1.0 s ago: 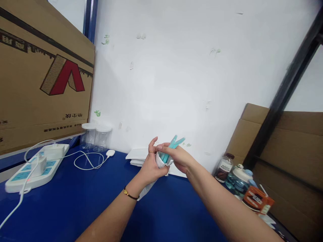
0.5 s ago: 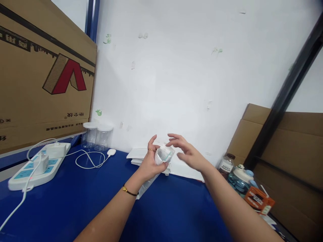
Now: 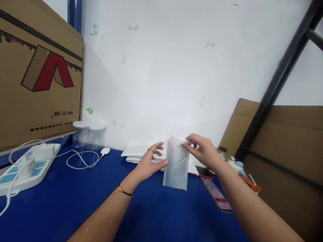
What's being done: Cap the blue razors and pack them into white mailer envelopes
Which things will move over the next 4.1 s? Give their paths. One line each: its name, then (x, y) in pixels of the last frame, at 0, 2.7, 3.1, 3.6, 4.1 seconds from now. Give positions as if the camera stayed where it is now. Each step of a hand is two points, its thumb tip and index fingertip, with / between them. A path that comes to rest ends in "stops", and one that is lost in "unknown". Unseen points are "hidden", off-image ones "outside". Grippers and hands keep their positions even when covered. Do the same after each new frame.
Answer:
white padded mailer envelope: (176, 163) (146, 149) (156, 181) (164, 172) (164, 165)
left hand: (167, 161)/(164, 144) (165, 188)/(175, 187) (150, 169)/(150, 170) (164, 159)/(155, 154) (162, 152)/(153, 146)
right hand: (186, 145)/(187, 147) (164, 149)/(159, 148) (182, 189)/(174, 187) (192, 186)/(182, 182) (187, 185)/(181, 177)

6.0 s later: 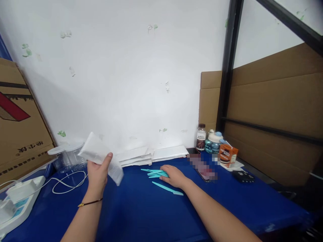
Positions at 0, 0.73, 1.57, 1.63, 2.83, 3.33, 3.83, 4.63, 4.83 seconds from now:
white padded mailer envelope: (101, 157) (102, 187) (101, 185) stops
bunch of blue razors: (156, 173) (160, 186) (164, 187) stops
blue razor: hidden hidden (161, 173) (161, 171) (158, 170) (155, 171) hidden hidden hidden
blue razor: hidden hidden hidden hidden hidden (161, 182) (163, 178) (152, 171) hidden
clear razor cap: hidden hidden hidden hidden hidden hidden (171, 176) (171, 168) hidden
left hand: (114, 154)/(105, 147) (122, 190)/(123, 171) (156, 174)/(156, 175) (154, 172)/(155, 173) (152, 172)/(152, 173) (150, 172)/(153, 170) (158, 181)/(158, 181) (151, 175)/(151, 171) (155, 178)/(155, 179)
right hand: (161, 178)/(159, 171) (163, 187)/(158, 178) (169, 172)/(169, 173) (170, 171)/(170, 172) (167, 169)/(167, 170) (177, 172)/(173, 169) (172, 178)/(172, 176) (172, 171)/(172, 170) (168, 183)/(167, 178)

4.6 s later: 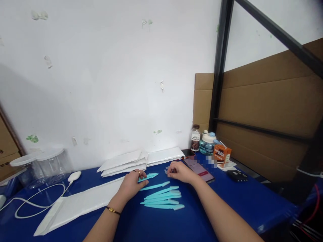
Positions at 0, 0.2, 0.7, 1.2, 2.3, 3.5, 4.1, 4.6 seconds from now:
blue razor: (155, 186) (157, 186) (146, 174) (141, 174) hidden hidden hidden hidden
blue razor: hidden hidden (162, 192) (158, 187) hidden hidden hidden hidden
blue razor: hidden hidden hidden hidden (162, 194) (146, 176) hidden hidden
blue razor: hidden hidden hidden hidden hidden (160, 207) (158, 186) (148, 179)
clear razor cap: (166, 184) (166, 184) (168, 167) hidden hidden hidden hidden hidden
clear razor cap: hidden hidden (175, 188) (167, 183) hidden hidden hidden hidden
clear razor cap: hidden hidden hidden hidden (173, 193) (168, 169) hidden hidden
clear razor cap: hidden hidden hidden hidden hidden (175, 211) (168, 183) (172, 163)
left hand: (146, 182)/(145, 178) (150, 186)/(150, 187) (141, 175)/(141, 176) (152, 188)/(151, 189) (156, 188)/(153, 192) (142, 179)/(142, 179) (154, 186)/(152, 189) (141, 182)/(140, 183)
right hand: (169, 176)/(168, 175) (165, 190)/(164, 184) (171, 172)/(170, 171) (168, 187)/(168, 185) (168, 188)/(169, 186) (169, 176)/(170, 174) (169, 187)/(168, 185) (172, 162)/(174, 166)

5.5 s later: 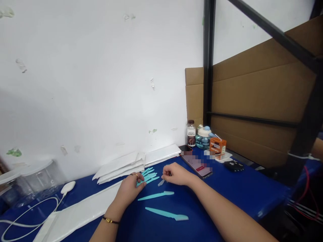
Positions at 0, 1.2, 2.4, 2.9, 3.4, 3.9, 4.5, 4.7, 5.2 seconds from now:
blue razor: (167, 214) (165, 200) hidden hidden hidden hidden hidden hidden hidden
blue razor: hidden hidden (145, 173) (148, 174) (148, 175) (151, 182) (156, 204) stops
clear razor cap: (170, 193) (167, 170) hidden hidden hidden hidden hidden hidden hidden
clear razor cap: (182, 218) (178, 200) hidden hidden hidden hidden hidden hidden hidden
clear razor cap: hidden hidden hidden (162, 166) (161, 167) (160, 179) (169, 195) stops
left hand: (145, 185)/(144, 183) (161, 206)/(160, 205) (145, 175)/(147, 179) (145, 177)/(146, 184) (145, 178)/(147, 186) (152, 186)/(149, 196) (142, 189)/(144, 188) stops
right hand: (164, 178)/(167, 179) (167, 173)/(171, 177) (165, 179)/(164, 180) (164, 169)/(166, 167) (163, 169)/(163, 166) (162, 181)/(162, 177) (173, 180)/(174, 179) (171, 183)/(170, 181) (171, 186)/(168, 186)

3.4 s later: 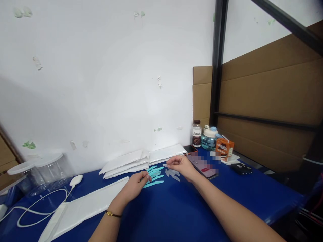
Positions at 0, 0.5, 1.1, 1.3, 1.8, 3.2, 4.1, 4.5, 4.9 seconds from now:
blue razor: (152, 172) (156, 180) (160, 201) stops
blue razor: (153, 184) (152, 184) (152, 184) (152, 184) (152, 185) (159, 189) (157, 193) stops
clear razor cap: (166, 165) (165, 177) (173, 193) stops
clear razor cap: hidden hidden hidden (173, 179) (172, 181) (168, 186) stops
clear razor cap: hidden hidden hidden hidden hidden hidden (176, 170) (171, 176) (168, 175)
left hand: (150, 175)/(151, 182) (157, 183)/(153, 192) (147, 186)/(148, 185) (147, 186)/(148, 186) (148, 186)/(148, 187) (154, 190)/(154, 191) (147, 182)/(148, 183) (148, 185)/(147, 186) (149, 183)/(149, 184)
right hand: (167, 167)/(167, 164) (166, 179)/(167, 175) (177, 178)/(178, 177) (175, 181)/(174, 179) (176, 184)/(172, 184) (170, 188)/(169, 188) (181, 175)/(180, 176) (174, 180)/(176, 177) (171, 176)/(170, 175)

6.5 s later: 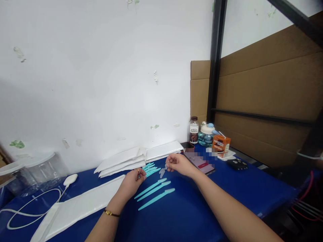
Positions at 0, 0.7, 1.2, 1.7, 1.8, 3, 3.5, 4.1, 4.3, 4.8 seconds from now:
blue razor: (149, 174) (150, 173) (153, 182) hidden hidden hidden hidden hidden hidden hidden
blue razor: hidden hidden hidden (145, 174) (147, 176) (151, 176) (151, 182) stops
clear razor cap: (167, 166) (163, 165) (162, 176) hidden hidden hidden hidden hidden hidden hidden
clear razor cap: hidden hidden hidden (165, 174) (163, 172) (161, 169) (163, 178) stops
left hand: (144, 177)/(145, 178) (147, 176)/(146, 177) (153, 185)/(151, 186) (141, 177)/(142, 176) (141, 177)/(142, 178) (147, 177)/(148, 179) (141, 176)/(142, 173) (143, 177)/(144, 178) stops
right hand: (167, 166)/(167, 165) (167, 166)/(166, 164) (163, 172)/(162, 170) (168, 175)/(166, 176) (170, 175)/(167, 175) (162, 168)/(164, 167) (164, 173)/(161, 175) (166, 173)/(162, 174) stops

